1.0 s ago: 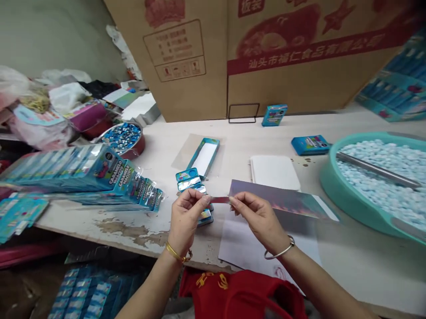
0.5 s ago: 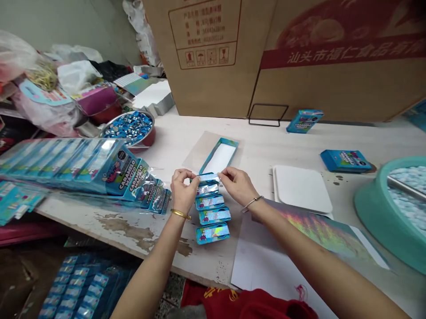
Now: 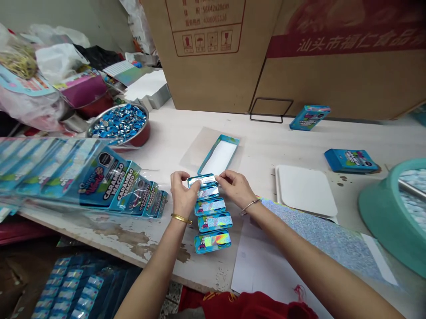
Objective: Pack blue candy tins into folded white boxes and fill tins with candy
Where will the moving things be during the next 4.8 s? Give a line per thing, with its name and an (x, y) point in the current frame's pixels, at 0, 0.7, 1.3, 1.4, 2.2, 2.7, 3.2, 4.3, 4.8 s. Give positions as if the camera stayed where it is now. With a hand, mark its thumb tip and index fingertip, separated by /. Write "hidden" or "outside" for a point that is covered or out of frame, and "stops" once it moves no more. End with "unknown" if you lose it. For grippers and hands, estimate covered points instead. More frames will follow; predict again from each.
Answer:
bunch of three blue candy boxes: (213, 223) (213, 221) (217, 229) (216, 229) (242, 172) (248, 164) (249, 161) (259, 146) (259, 146)
bunch of two blue candy boxes: (204, 187) (199, 188) (199, 188) (199, 188) (199, 188) (199, 188) (199, 188) (220, 191) (240, 184)
blue display tray with white inside: (220, 157) (220, 157) (220, 157) (217, 158) (245, 198) (248, 193) (250, 192) (264, 178) (264, 178)
left hand: (197, 181)/(190, 177) (225, 253)/(215, 189) (223, 257)/(225, 210) (215, 260)/(228, 211) (247, 181)/(253, 144) (254, 178)/(263, 144) (244, 178)/(262, 145) (225, 196)/(238, 162) (238, 187)/(263, 168)
right hand: (216, 177)/(217, 183) (228, 176)/(222, 169) (221, 161)/(240, 152) (220, 165)/(234, 152) (256, 191)/(253, 173) (257, 192)/(256, 167) (257, 190)/(255, 167) (306, 116)/(334, 98) (315, 112)/(325, 102)

